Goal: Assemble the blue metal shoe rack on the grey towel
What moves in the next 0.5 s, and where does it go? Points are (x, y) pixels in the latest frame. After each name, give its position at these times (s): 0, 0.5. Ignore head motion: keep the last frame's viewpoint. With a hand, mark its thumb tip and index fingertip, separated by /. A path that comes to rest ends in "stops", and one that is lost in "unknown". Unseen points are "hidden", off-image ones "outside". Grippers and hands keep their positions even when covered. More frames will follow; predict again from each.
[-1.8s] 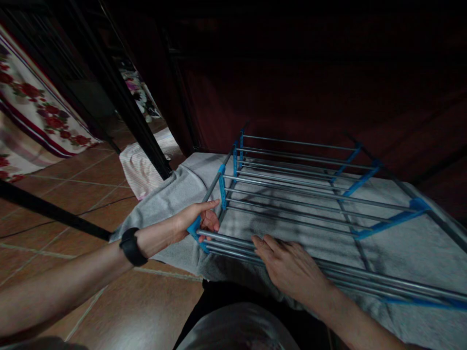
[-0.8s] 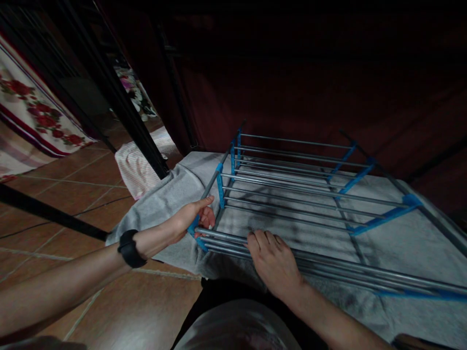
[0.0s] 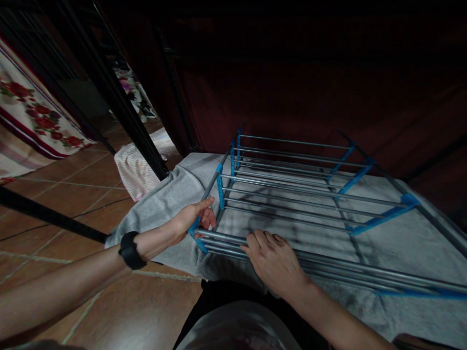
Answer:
blue metal shoe rack: (299, 211) (293, 200)
right hand: (246, 249)/(249, 244) (271, 252)/(271, 254)

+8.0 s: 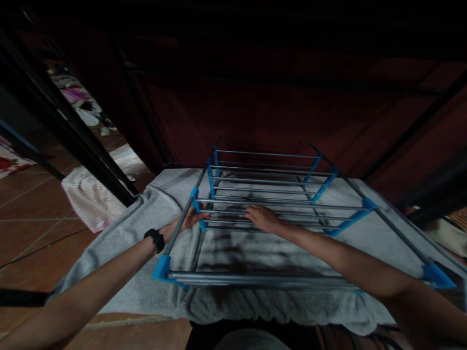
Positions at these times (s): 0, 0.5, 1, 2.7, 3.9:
blue metal shoe rack: (274, 211) (265, 203) (267, 203) (275, 210) (274, 210)
left hand: (212, 214)/(208, 214) (212, 215)/(208, 209) (187, 181)/(186, 174) (203, 217)/(201, 211) (206, 215)/(205, 214)
right hand: (247, 216)/(247, 217) (244, 215)/(246, 216) (252, 221)/(244, 209) (264, 226)/(255, 214) (241, 217)/(246, 218)

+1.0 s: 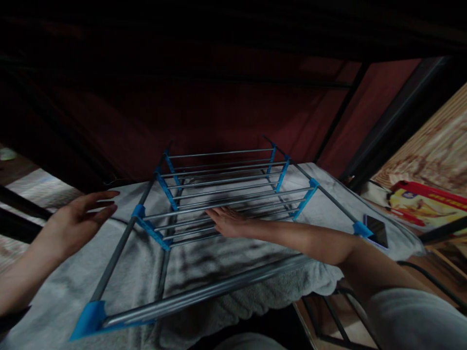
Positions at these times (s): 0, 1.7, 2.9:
blue metal shoe rack: (230, 204) (238, 209) (238, 209)
left hand: (120, 203)/(122, 194) (157, 239)/(155, 232) (161, 235)/(161, 233)
right hand: (216, 227)/(207, 217) (230, 228)/(220, 219) (205, 226)/(212, 225)

